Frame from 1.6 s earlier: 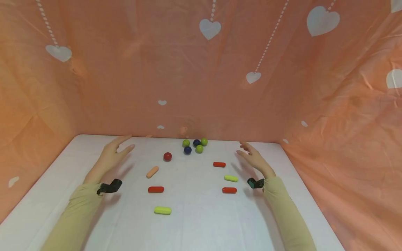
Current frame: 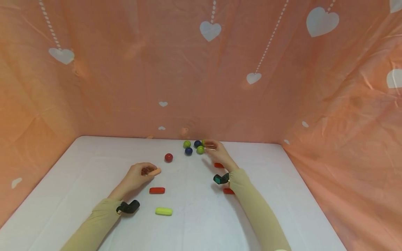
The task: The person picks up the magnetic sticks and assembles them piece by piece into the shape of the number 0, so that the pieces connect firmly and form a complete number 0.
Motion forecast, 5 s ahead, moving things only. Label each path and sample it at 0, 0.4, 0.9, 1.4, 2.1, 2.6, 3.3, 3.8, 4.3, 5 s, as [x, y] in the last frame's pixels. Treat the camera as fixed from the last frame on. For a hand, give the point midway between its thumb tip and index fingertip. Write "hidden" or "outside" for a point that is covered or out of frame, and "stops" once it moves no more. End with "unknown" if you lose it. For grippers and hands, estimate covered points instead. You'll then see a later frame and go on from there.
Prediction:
peach magnetic stick: [155, 172] [154, 172] [154, 171] [165, 169] [177, 164] [184, 165] [190, 166] stops
green magnetic ball: [200, 150] [200, 150] [200, 151] [201, 154] [200, 158] [202, 164] stops
left hand: [153, 173] [152, 173] [153, 172] [163, 169] [174, 163] [180, 164] [185, 164] [184, 164] [173, 160] [164, 156]
right hand: [202, 146] [198, 147] [196, 149] [197, 153] [199, 157] [200, 163] [198, 165] stops

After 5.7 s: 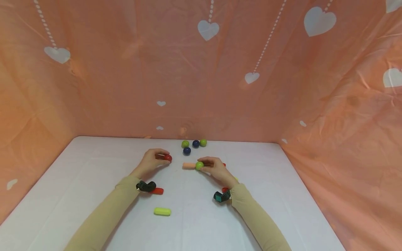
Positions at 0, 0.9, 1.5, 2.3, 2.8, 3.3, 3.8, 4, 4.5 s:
red magnetic ball: [168, 158] [178, 165] stops
red magnetic stick: [157, 191] [157, 191] [157, 191] [157, 191] [157, 191] [156, 191] [158, 188] [160, 181] [167, 177]
left hand: [167, 158] [177, 164] [177, 164] [158, 167] [151, 186] [156, 190] [158, 187] [158, 181] [165, 174]

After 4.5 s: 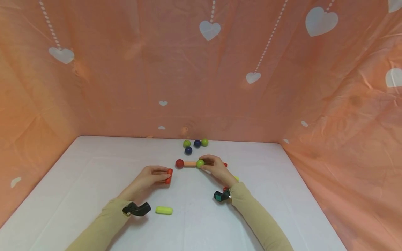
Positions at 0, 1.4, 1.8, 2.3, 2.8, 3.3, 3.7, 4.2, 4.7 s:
red magnetic stick: [169, 176] [179, 173] stops
dark blue magnetic ball: [188, 151] [188, 151] [188, 151] [188, 151] [188, 151] [188, 153] [188, 153] [193, 151] [192, 168]
left hand: [166, 174] [176, 170] stops
right hand: [197, 163] [197, 163] [197, 162] [193, 149] [187, 149] [184, 151] [184, 152] [190, 150] [189, 168]

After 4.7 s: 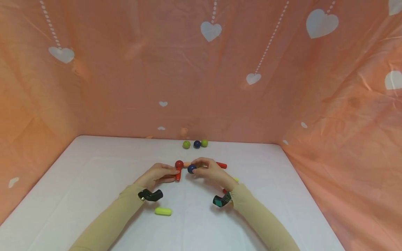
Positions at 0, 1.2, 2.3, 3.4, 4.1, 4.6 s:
dark blue magnetic ball: [192, 169] [181, 183] stops
left hand: [175, 172] [176, 172] [176, 171] [176, 171] [167, 172] [165, 197]
right hand: [189, 168] [179, 184] [193, 165] [196, 164] stops

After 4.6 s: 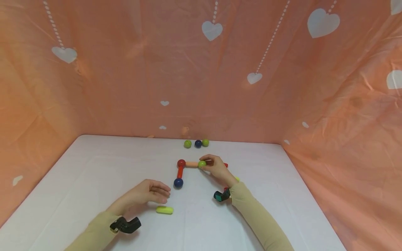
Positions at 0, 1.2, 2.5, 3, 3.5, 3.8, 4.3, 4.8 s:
neon yellow magnetic stick: [165, 210] [166, 208] [176, 193] stops
left hand: [166, 196] [167, 204] [173, 189] [177, 189] stops
right hand: [197, 163] [198, 163] [197, 164] [198, 161] [204, 142] [202, 141] [201, 143] [204, 145]

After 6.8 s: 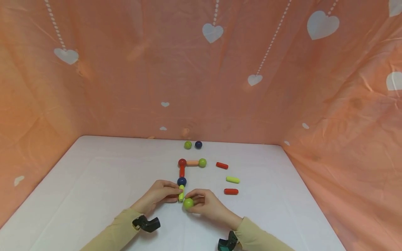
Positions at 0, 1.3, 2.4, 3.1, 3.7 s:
green magnetic ball: [188, 204] [180, 205] stops
left hand: [179, 190] [178, 191] [178, 201] stops
right hand: [183, 204] [179, 206] [181, 206] [219, 184] [228, 190]

